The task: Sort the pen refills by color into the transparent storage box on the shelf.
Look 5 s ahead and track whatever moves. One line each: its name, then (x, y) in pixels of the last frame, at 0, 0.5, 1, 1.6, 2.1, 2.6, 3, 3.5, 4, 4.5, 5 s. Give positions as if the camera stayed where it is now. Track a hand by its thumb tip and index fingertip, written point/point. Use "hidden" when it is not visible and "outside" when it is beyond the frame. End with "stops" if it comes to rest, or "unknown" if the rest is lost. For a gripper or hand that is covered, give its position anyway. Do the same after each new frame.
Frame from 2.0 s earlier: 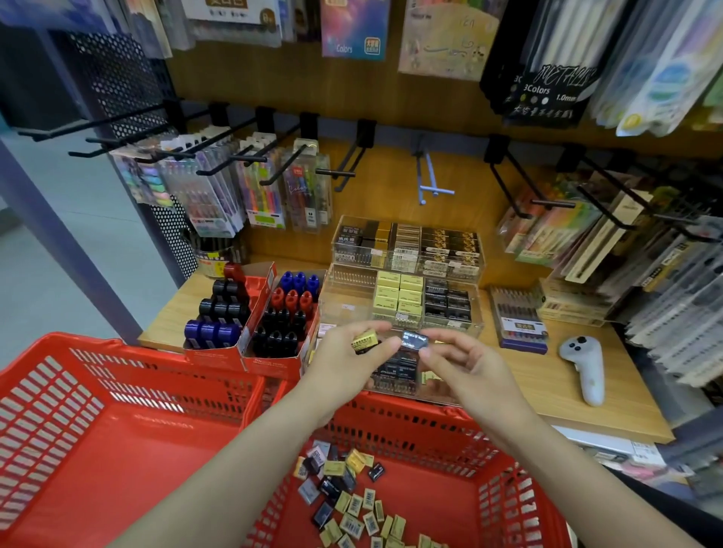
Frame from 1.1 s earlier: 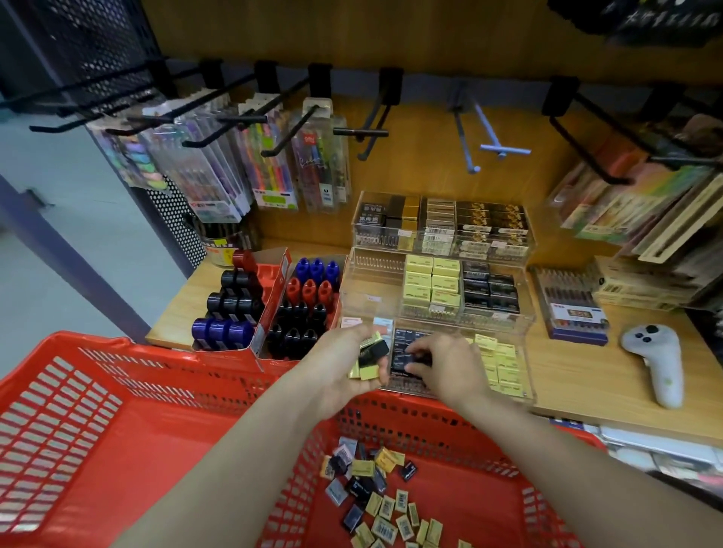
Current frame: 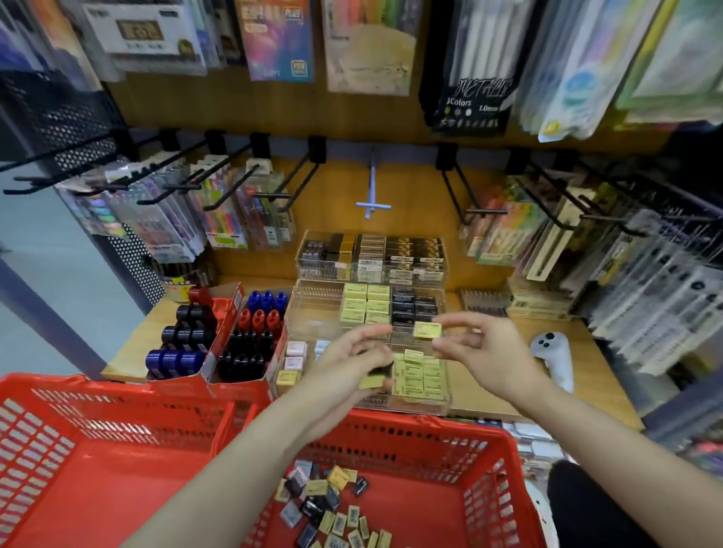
small yellow box: (427, 330) (418, 366) (415, 367) hidden hidden hidden hidden hidden hidden hidden hidden
small black box: hidden hidden hidden (392, 363) (403, 341) (437, 294) (426, 294) hidden hidden hidden hidden
small yellow box: hidden hidden hidden hidden hidden hidden (380, 330) (402, 339) (450, 354) (433, 357) hidden
small yellow box: (372, 382) (340, 358) (341, 363) (370, 362) (371, 376) (366, 349) (363, 331) (366, 346) (383, 352) (391, 363) (397, 362)
left hand: (398, 354)/(399, 328) (382, 355)/(381, 335) (384, 363)/(380, 345) (420, 380)/(405, 344) (390, 336)/(399, 345) (376, 336)/(380, 304) (390, 332)/(387, 308) (391, 347)/(398, 327) (402, 359)/(392, 340) (412, 375)/(395, 359) (410, 364)/(394, 358)
right hand: (431, 343)/(431, 324) (420, 364)/(422, 352) (414, 369)/(420, 354) (398, 362)/(395, 358) (400, 356)/(401, 330) (439, 297)/(444, 282) (430, 294)/(436, 281) (400, 342)/(398, 332) (442, 362)/(442, 339) (432, 362)/(433, 351) (410, 349)/(403, 347)

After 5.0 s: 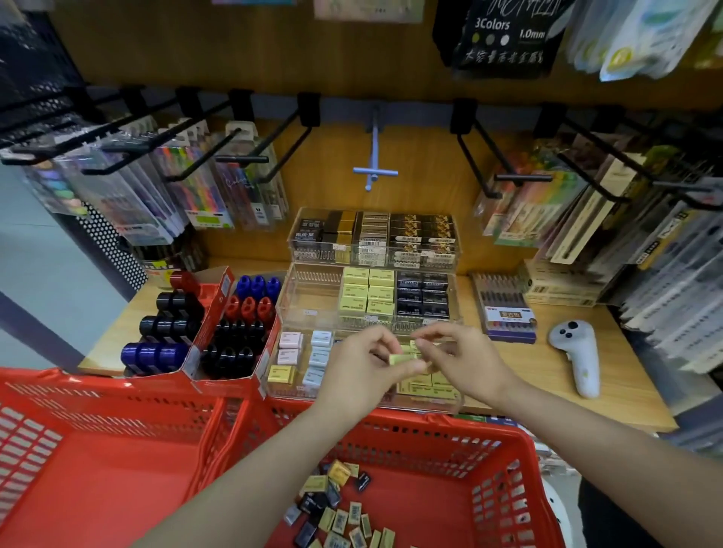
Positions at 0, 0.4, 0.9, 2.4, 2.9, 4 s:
small yellow box: (403, 359) (423, 357) (458, 354) hidden hidden hidden
left hand: (419, 363)/(400, 355) (415, 353)/(419, 351) (408, 441)/(409, 372) outside outside (371, 386)/(389, 394)
right hand: (418, 343)/(410, 340) (423, 369)/(420, 345) (440, 363)/(448, 347) outside/(413, 547) outside/(415, 523) (383, 414)/(378, 414)

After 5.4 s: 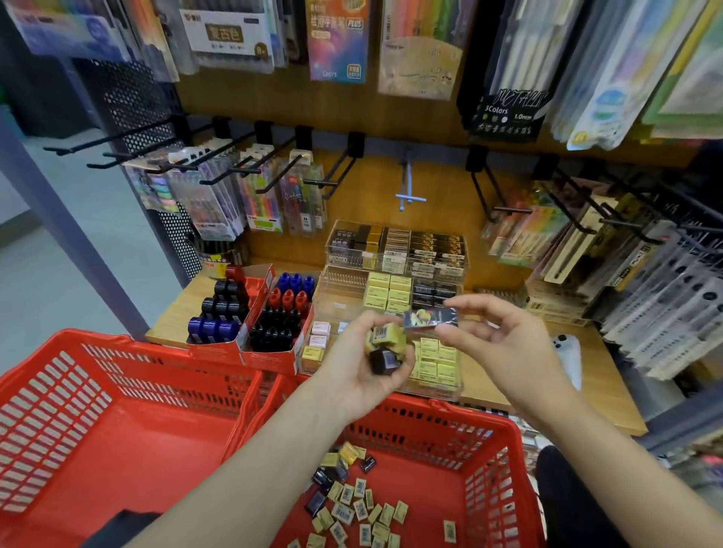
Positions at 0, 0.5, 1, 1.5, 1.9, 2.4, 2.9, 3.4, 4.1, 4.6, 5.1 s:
long dark patterned box: (430, 319) (448, 310) (434, 284) (457, 282) (436, 282) (440, 253) hidden hidden hidden hidden hidden
small yellow box: hidden hidden hidden hidden hidden (401, 292) (406, 296) (411, 340) (438, 310) (466, 329) (432, 365)
small yellow box: hidden hidden hidden hidden hidden hidden hidden hidden (409, 322) (393, 320) (405, 330)
small black box: (384, 362) hidden hidden hidden hidden (391, 308) (390, 313) (391, 321) (393, 334) stops
left hand: (402, 320)/(409, 323) (440, 314)/(441, 317) (427, 275)/(431, 284) (438, 285)/(441, 294) (428, 270)/(433, 281) (406, 272)/(410, 283) (405, 286)/(409, 286) (412, 324)/(415, 319) (423, 330)/(418, 317) (407, 326)/(403, 324) (415, 336)/(412, 332)
right hand: (441, 335)/(444, 305) (454, 330)/(463, 305) (438, 296)/(446, 274) (455, 271)/(463, 255) (436, 293)/(439, 272) (435, 253)/(439, 245) (435, 279)/(425, 265) (400, 351)/(395, 324) (446, 308)/(433, 305) (463, 333)/(470, 326) (432, 366)/(437, 355)

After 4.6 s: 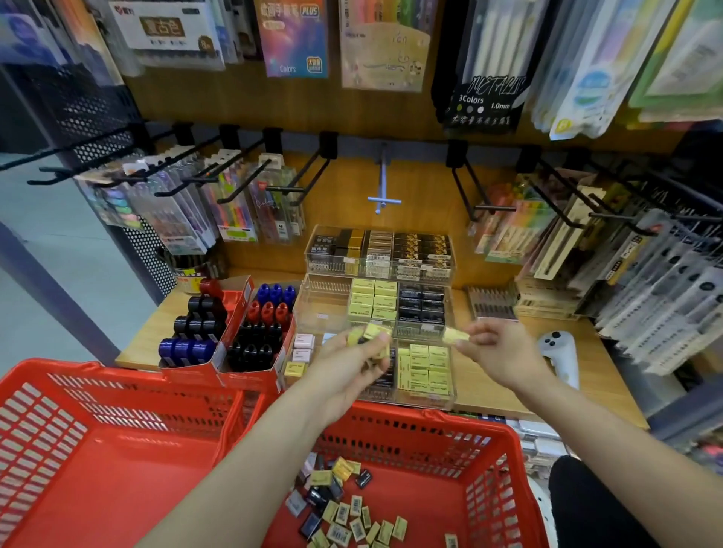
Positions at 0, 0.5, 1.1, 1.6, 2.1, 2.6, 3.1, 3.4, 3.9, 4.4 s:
small yellow box: (454, 336) (422, 373) hidden hidden hidden hidden hidden hidden hidden hidden
small yellow box: (376, 332) (390, 341) (400, 359) (438, 349) (434, 378) (436, 382) hidden hidden hidden hidden
small yellow box: hidden hidden hidden (405, 368) (398, 361) (398, 360) (400, 361) (402, 362) (403, 369) (436, 357)
small yellow box: (355, 336) (371, 342) (379, 359) (385, 361) (376, 356) (375, 355) (376, 355) (379, 357) (376, 359) (371, 359)
small black box: (378, 349) (380, 348) (386, 366) (391, 368) (383, 362) (383, 360) (384, 361) (387, 362) (385, 363) hidden
left hand: (390, 338)/(387, 335) (402, 346)/(398, 342) (410, 369)/(403, 362) (413, 379)/(408, 360) (404, 371)/(402, 353) (405, 371)/(401, 351) (406, 372)/(402, 352) (408, 374)/(405, 355) (408, 367)/(403, 358) (400, 368)/(398, 362)
right hand: (451, 340)/(459, 331) (423, 375)/(427, 362) (408, 354)/(402, 360) (441, 349)/(441, 345) (433, 370)/(434, 373) (433, 392)/(431, 373) (440, 379)/(439, 371) (438, 382)/(443, 376) (422, 368)/(419, 347) (433, 361)/(428, 346)

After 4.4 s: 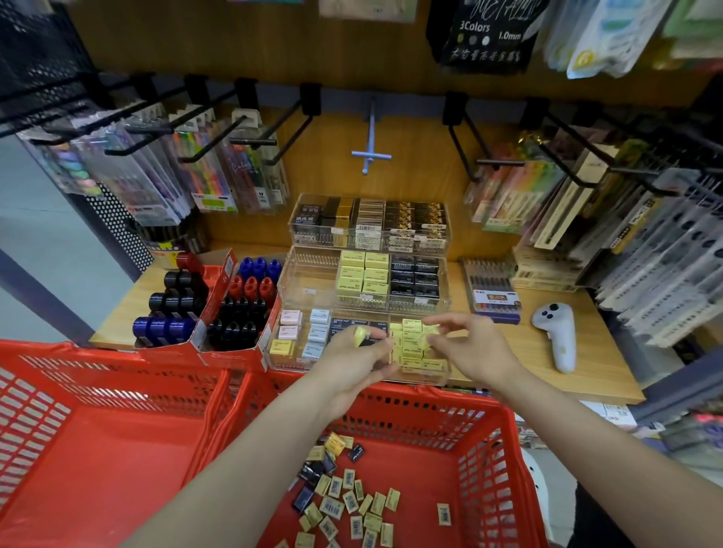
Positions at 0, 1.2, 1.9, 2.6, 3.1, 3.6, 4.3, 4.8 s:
small yellow box: (360, 336) (395, 346) (433, 322) (432, 360) (432, 362) hidden hidden hidden
small black box: hidden hidden (379, 338) (369, 334) (369, 337) (393, 335) (404, 270) (416, 274)
left hand: (391, 344)/(389, 338) (412, 354)/(419, 316) (408, 334)/(403, 327) (396, 327)/(394, 323) (398, 332)/(395, 326) (415, 357)/(400, 310) (351, 353)/(370, 348) (351, 359)/(371, 348)
right hand: (426, 336)/(421, 321) (395, 339)/(401, 321) (433, 325)/(433, 316) (429, 350)/(433, 345) (437, 353)/(433, 358) (390, 331)/(393, 324) (399, 267)/(408, 267) (410, 280)/(411, 265)

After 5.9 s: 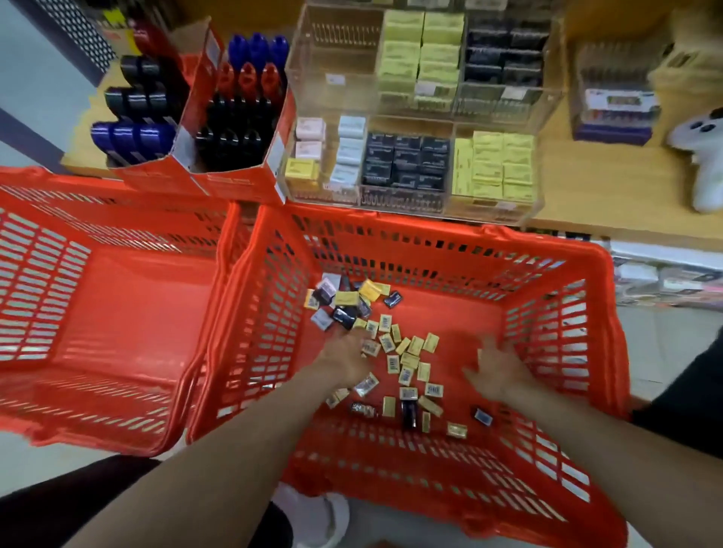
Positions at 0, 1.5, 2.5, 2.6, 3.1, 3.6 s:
handful of small yellow boxes: hidden (388, 337) (429, 166) (441, 148) (385, 172) (408, 171)
small yellow box with barcode: hidden (403, 313) (501, 117) (506, 109) (568, 148) (480, 154)
left hand: (369, 361)/(371, 333) (386, 304)/(417, 323) (501, 68)/(499, 87) (510, 32)/(513, 78) (422, 122)/(425, 123) (428, 134)/(448, 121)
right hand: (463, 364)/(478, 336) (386, 317)/(396, 306) (482, 123)/(475, 97) (488, 117)/(479, 87) (567, 136)/(557, 139) (472, 158)/(478, 135)

